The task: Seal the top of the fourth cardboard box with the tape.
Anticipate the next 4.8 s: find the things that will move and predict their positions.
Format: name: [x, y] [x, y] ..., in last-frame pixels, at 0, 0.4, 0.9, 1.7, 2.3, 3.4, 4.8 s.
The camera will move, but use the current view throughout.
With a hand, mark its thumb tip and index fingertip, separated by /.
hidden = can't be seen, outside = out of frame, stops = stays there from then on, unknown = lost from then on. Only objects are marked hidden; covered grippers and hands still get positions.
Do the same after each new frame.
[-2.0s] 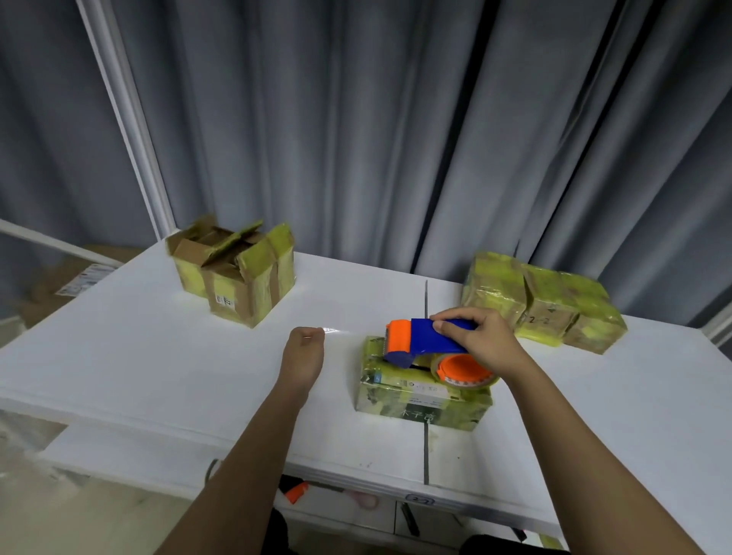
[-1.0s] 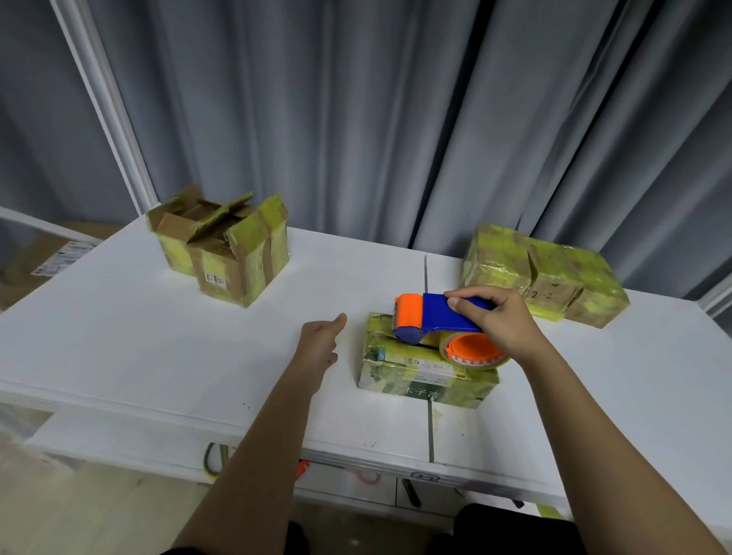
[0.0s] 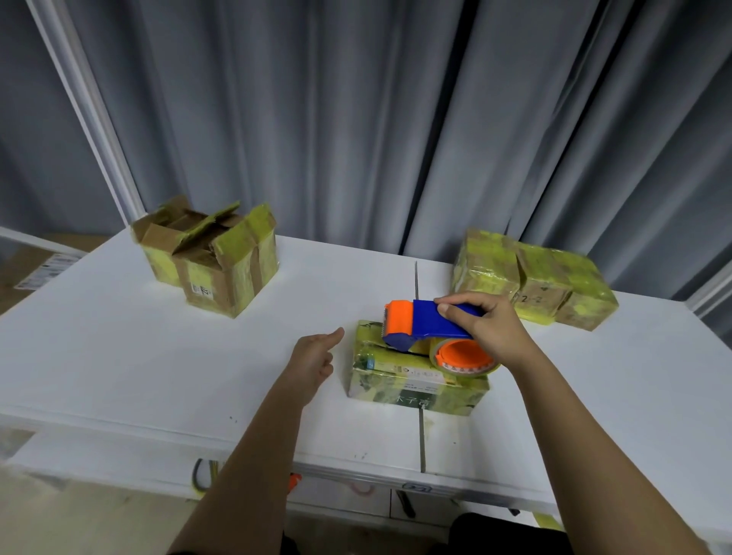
blue and orange tape dispenser: [438, 330] [436, 331] [434, 331] [433, 331] [438, 330] [418, 350] [469, 375]
yellow-green printed cardboard box: [416, 375] [416, 375] [416, 375] [416, 375] [419, 374] [391, 394] [380, 391]
left hand: [343, 333]/[324, 343] [352, 335]/[339, 357] [350, 339]/[340, 363] [348, 328]/[385, 342] [414, 381]/[380, 297] [376, 394]/[373, 339] [365, 393]/[373, 343]
right hand: [441, 305]/[436, 299] [439, 306]/[435, 300] [433, 305]/[430, 302] [429, 304]/[427, 303] [440, 298]/[427, 299] [417, 359]/[403, 318] [458, 373]/[450, 351]

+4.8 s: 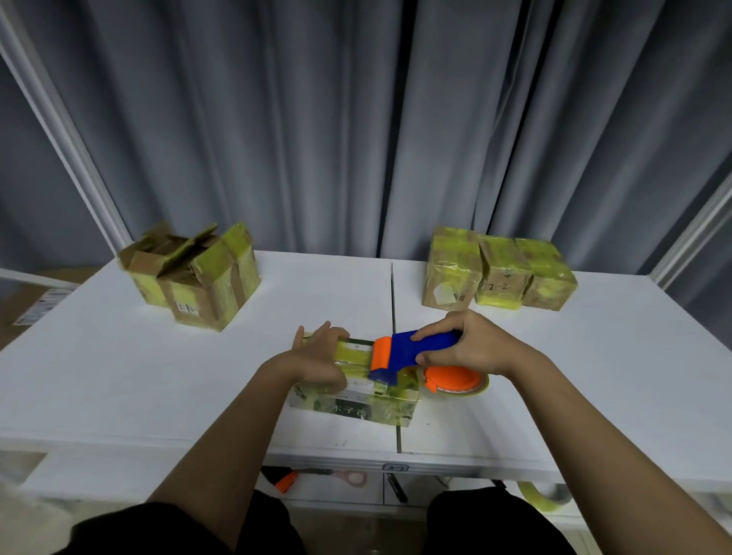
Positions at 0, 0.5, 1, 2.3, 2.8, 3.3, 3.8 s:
blue and orange tape dispenser: [426, 357] [428, 360] [427, 363] [468, 406] [462, 420] [492, 440] [450, 411]
yellow-green printed cardboard box: [356, 382] [358, 381] [354, 380] [361, 357] [360, 352] [364, 349] [357, 356]
left hand: [340, 385]/[347, 339] [345, 347]/[329, 316] [361, 356]/[356, 332] [386, 339]/[366, 307] [388, 335]/[385, 312] [406, 343]/[388, 314] [420, 369]/[377, 319]
right hand: [415, 356]/[409, 338] [418, 355]/[421, 346] [419, 352]/[420, 344] [459, 396]/[452, 365] [453, 408]/[451, 379] [488, 427]/[482, 397] [449, 406]/[448, 376]

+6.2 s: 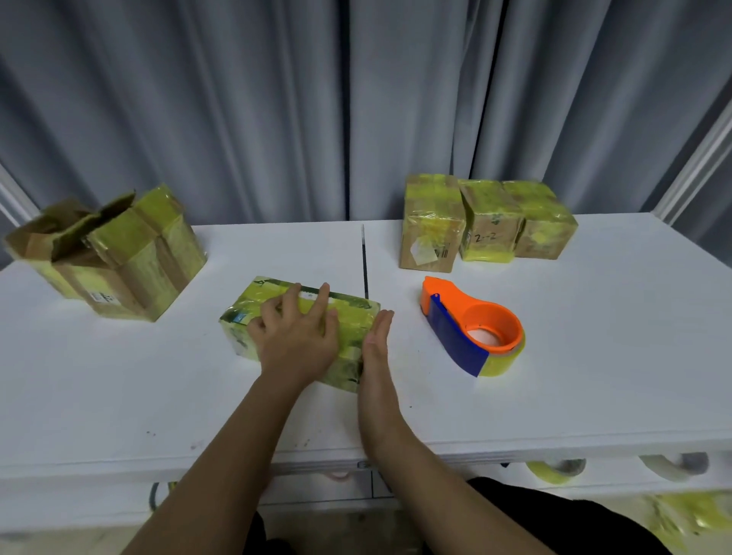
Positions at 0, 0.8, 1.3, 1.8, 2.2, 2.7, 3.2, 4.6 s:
blue and orange tape dispenser: [472, 326] [472, 326] [472, 326] [472, 326] [472, 326] [472, 326] [470, 311] [385, 322]
yellow-green printed cardboard box: [301, 332] [304, 331] [325, 326] [328, 327] [316, 325] [314, 330] [359, 311] [351, 317]
left hand: [331, 309]/[323, 288] [332, 304]/[333, 280] [342, 307]/[311, 267] [334, 277]/[303, 248] [344, 311]/[332, 283] [359, 357]/[342, 318] [354, 338]/[368, 295] [307, 276]/[319, 282]
right hand: [367, 323]/[385, 303] [356, 367]/[356, 369] [362, 320]/[355, 304] [354, 309]/[359, 304] [367, 308]/[356, 292] [378, 305]/[364, 298] [461, 315]/[471, 289] [411, 335]/[398, 289]

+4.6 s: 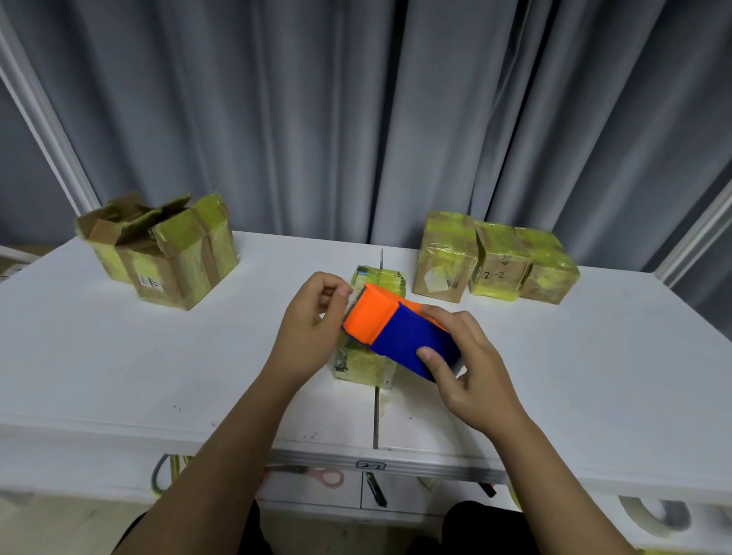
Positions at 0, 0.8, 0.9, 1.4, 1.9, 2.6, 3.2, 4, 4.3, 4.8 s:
blue and orange tape dispenser: [403, 332] [439, 356] [444, 365] [435, 364] [447, 348] [420, 342] [423, 345] [424, 346] [431, 349] [477, 363]
left hand: [341, 285]/[351, 291] [328, 293]/[325, 310] [322, 294]/[317, 310] [303, 313]/[302, 330] [326, 305]/[324, 320] [322, 321]/[310, 339] [335, 329]/[323, 359] [350, 357]/[366, 304] [391, 374]/[369, 316] [391, 374]/[369, 314]
right hand: [423, 346]/[417, 306] [435, 393]/[443, 315] [436, 403]/[445, 320] [427, 383]/[432, 314] [436, 367]/[443, 301] [407, 351]/[408, 297] [407, 350]/[408, 302] [408, 352]/[410, 306] [416, 361]/[415, 309] [468, 373]/[462, 318]

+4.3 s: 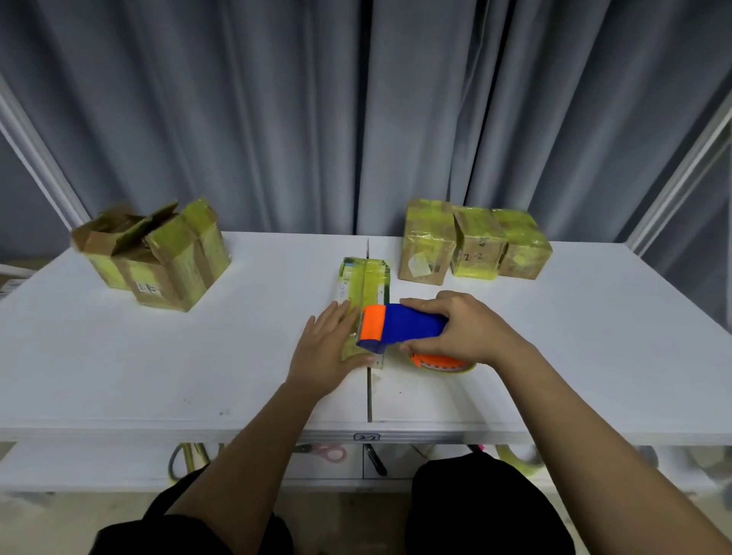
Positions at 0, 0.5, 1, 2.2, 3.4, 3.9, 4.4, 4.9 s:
blue and orange tape dispenser: [412, 330] [454, 339] [462, 342] [463, 364] [475, 326] [443, 323] [442, 333] [442, 333]
yellow-green printed cardboard box: [361, 310] [362, 309] [364, 310] [369, 307] [335, 302] [339, 309] stops
left hand: [379, 355]/[357, 304] [380, 355]/[357, 303] [357, 323]/[358, 305] [386, 319]/[383, 290] [376, 318]/[356, 293] [369, 323]/[360, 296] [352, 316]/[361, 293] [349, 317]/[358, 293]
right hand: [400, 342]/[397, 295] [446, 348]/[440, 300] [453, 355]/[449, 308] [449, 355]/[439, 327] [442, 320]/[433, 308] [420, 337]/[414, 302] [391, 332]/[393, 298] [453, 324]/[448, 306]

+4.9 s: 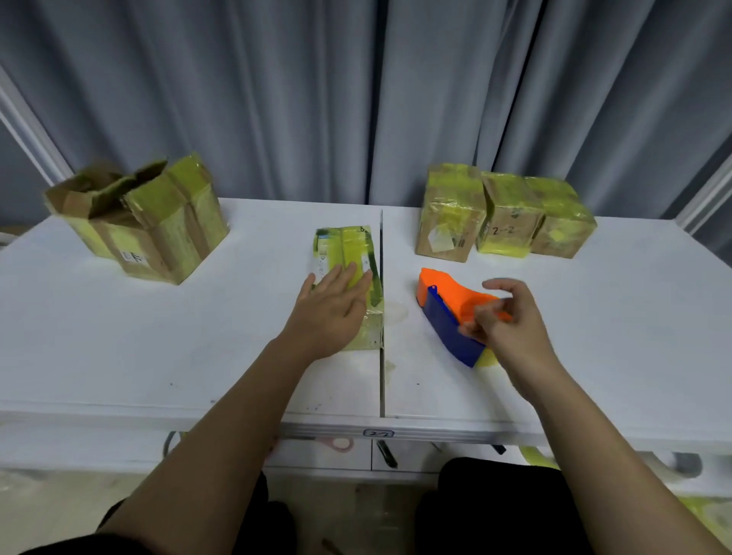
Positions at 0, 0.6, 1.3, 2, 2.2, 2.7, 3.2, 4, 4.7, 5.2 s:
left hand: [359, 294]/[370, 267] [366, 300]/[374, 268] [376, 295]/[376, 271] [358, 279]/[370, 255] [314, 259]/[326, 230] [303, 328]/[311, 321] [317, 323]/[309, 319] [297, 285]/[314, 281] [324, 286]/[342, 278] [349, 323]/[341, 279]
right hand: [483, 306]/[480, 284] [397, 303]/[396, 331] [394, 317]/[394, 334] [414, 326]/[397, 311] [408, 310]/[390, 288] [389, 302]/[366, 297] [390, 310]/[372, 294] [380, 319]/[368, 293] [367, 288]/[361, 286] [352, 299]/[358, 283]

